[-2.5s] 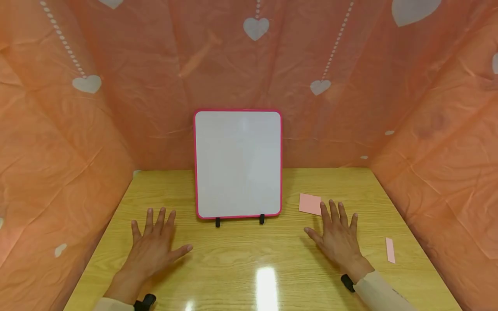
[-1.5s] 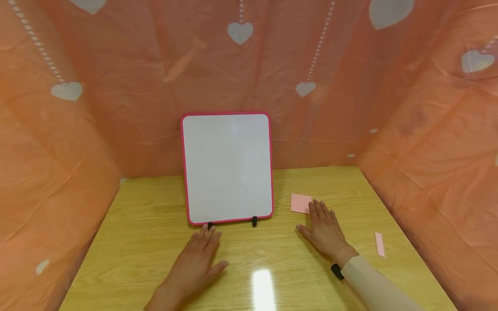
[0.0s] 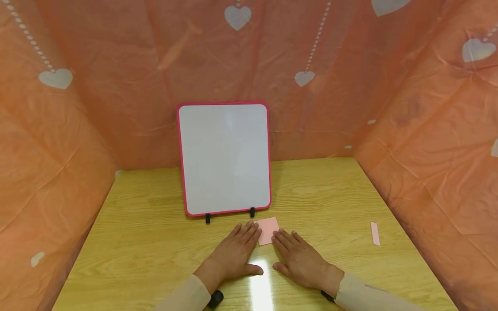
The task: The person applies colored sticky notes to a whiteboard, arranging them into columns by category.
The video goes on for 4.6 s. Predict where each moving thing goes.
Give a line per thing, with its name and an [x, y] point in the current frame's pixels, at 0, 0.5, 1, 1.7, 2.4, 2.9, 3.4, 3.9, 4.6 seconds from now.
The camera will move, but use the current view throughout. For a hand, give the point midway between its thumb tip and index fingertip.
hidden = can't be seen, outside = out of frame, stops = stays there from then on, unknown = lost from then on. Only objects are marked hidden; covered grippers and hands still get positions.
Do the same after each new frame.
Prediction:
pink square sticky note pad: [268, 231] [245, 236] [237, 238] [234, 239] [235, 239] [235, 239] [234, 241] [236, 244] hidden
left hand: [259, 251] [234, 253] [228, 254] [227, 254] unknown
right hand: [270, 252] [248, 258] [240, 259] [237, 247] [239, 245] [240, 248] [240, 243] [238, 236] [242, 235]

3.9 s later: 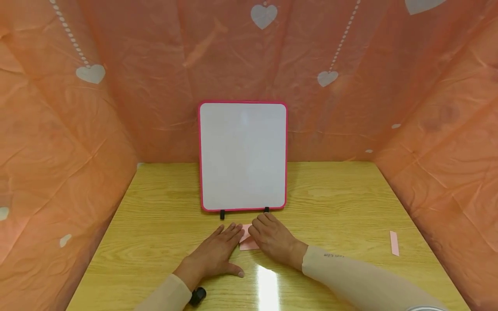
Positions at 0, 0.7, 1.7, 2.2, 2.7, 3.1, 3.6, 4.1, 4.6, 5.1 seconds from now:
pink square sticky note: [247, 232] [247, 232] [247, 231] [249, 232] [249, 229] [249, 226] [249, 223] [249, 219] [249, 217] [248, 187]
right hand: [252, 234] [255, 233] [253, 234] [252, 232] [254, 227] [253, 222] [252, 217] [253, 213] [253, 209] [252, 189]

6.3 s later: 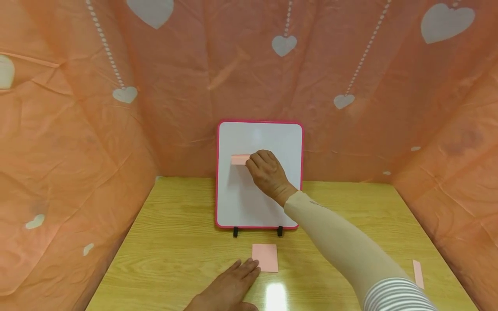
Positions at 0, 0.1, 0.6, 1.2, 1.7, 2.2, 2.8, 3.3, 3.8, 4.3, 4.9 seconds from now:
right hand: [248, 164] [247, 163] [246, 165] [244, 168] stops

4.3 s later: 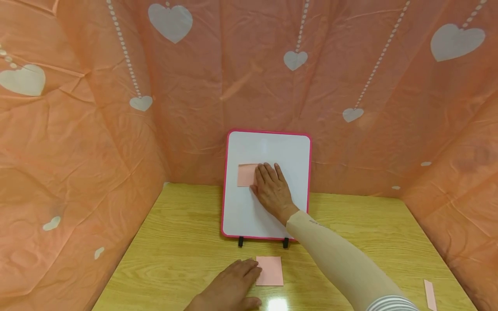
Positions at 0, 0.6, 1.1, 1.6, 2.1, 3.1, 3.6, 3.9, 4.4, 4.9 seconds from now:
left hand: [258, 284] [242, 188] [249, 185] [247, 183] [240, 184] [249, 182] [241, 182] [237, 183] [251, 182] unknown

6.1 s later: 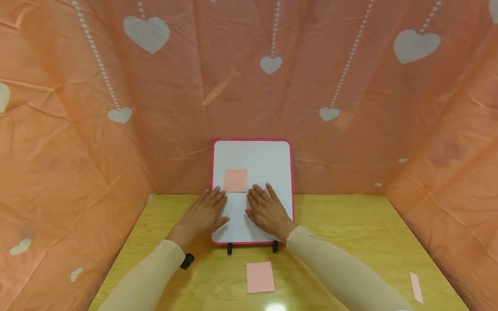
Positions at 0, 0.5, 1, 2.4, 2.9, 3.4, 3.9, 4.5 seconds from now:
left hand: [224, 209] [230, 240] [247, 282] [250, 292] unknown
right hand: [245, 202] [264, 222] [271, 248] [264, 286] [264, 288] [264, 286] [265, 282] [266, 280]

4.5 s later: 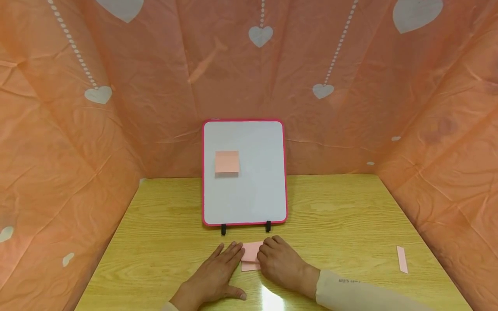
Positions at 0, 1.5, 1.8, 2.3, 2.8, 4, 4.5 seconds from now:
pink square sticky note: [251, 252] [251, 250] [252, 249] [251, 249] [251, 248] [253, 237] [253, 212]
right hand: [259, 261] [259, 258] [260, 257] [258, 252] [259, 249] [263, 229] [259, 219]

